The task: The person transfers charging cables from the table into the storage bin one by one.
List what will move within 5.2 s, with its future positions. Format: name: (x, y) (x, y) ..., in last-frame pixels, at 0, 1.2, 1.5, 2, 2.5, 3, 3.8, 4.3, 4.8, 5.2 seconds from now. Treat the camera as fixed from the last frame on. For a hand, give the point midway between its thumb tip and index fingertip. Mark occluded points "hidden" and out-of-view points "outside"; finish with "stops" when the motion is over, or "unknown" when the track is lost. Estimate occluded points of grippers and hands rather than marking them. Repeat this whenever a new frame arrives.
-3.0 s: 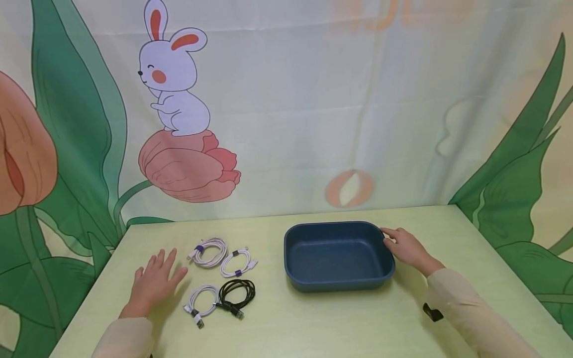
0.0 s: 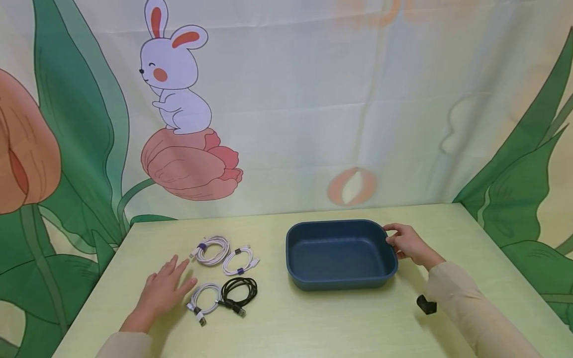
left hand: (197, 259) (201, 265) (202, 266) (205, 268) (207, 269) (208, 271) (208, 276) (207, 276) stops

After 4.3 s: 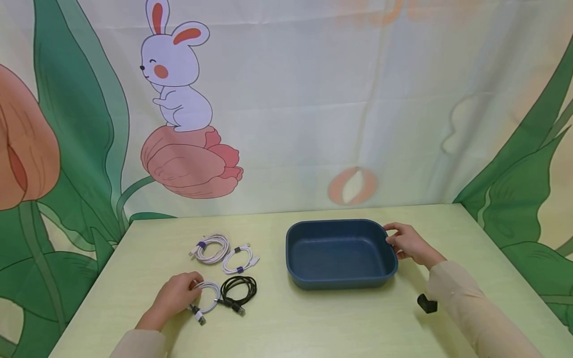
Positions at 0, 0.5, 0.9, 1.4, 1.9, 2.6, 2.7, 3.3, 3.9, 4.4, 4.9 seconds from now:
coiled white USB cable with dark strap: (205, 299) (204, 297) (203, 297) (202, 297) (202, 292) (208, 286) (210, 285) (218, 280) (227, 276) (237, 270) (247, 267)
left hand: (206, 274) (203, 272) (204, 270) (203, 270) (202, 267) (208, 261) (208, 261) (215, 256) (223, 253) (233, 249) (242, 246)

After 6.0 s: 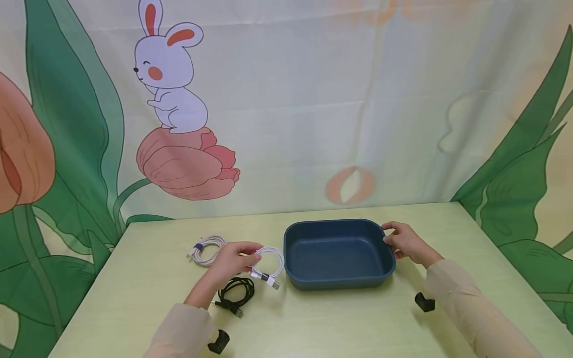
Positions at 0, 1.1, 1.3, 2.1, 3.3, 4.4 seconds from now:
coiled white USB cable with dark strap: (268, 265) (291, 256) (294, 255) (309, 253) (325, 249) (335, 252)
left hand: (259, 243) (278, 237) (280, 237) (293, 234) (307, 233) (315, 235)

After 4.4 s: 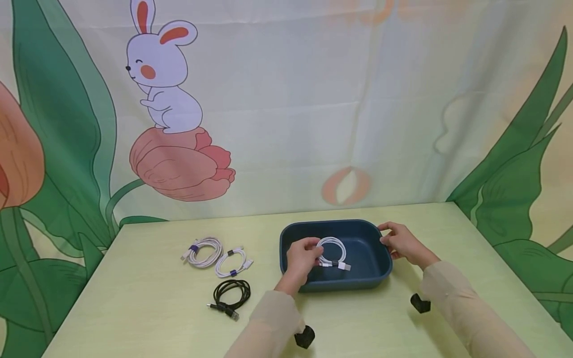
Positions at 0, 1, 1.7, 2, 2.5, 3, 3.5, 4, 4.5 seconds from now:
coiled white USB cable with dark strap: (331, 253) (341, 255) (347, 255) (348, 256) (354, 257) (357, 258) (359, 260) stops
left hand: (312, 236) (322, 238) (327, 239) (328, 239) (333, 240) (335, 241) (338, 242) stops

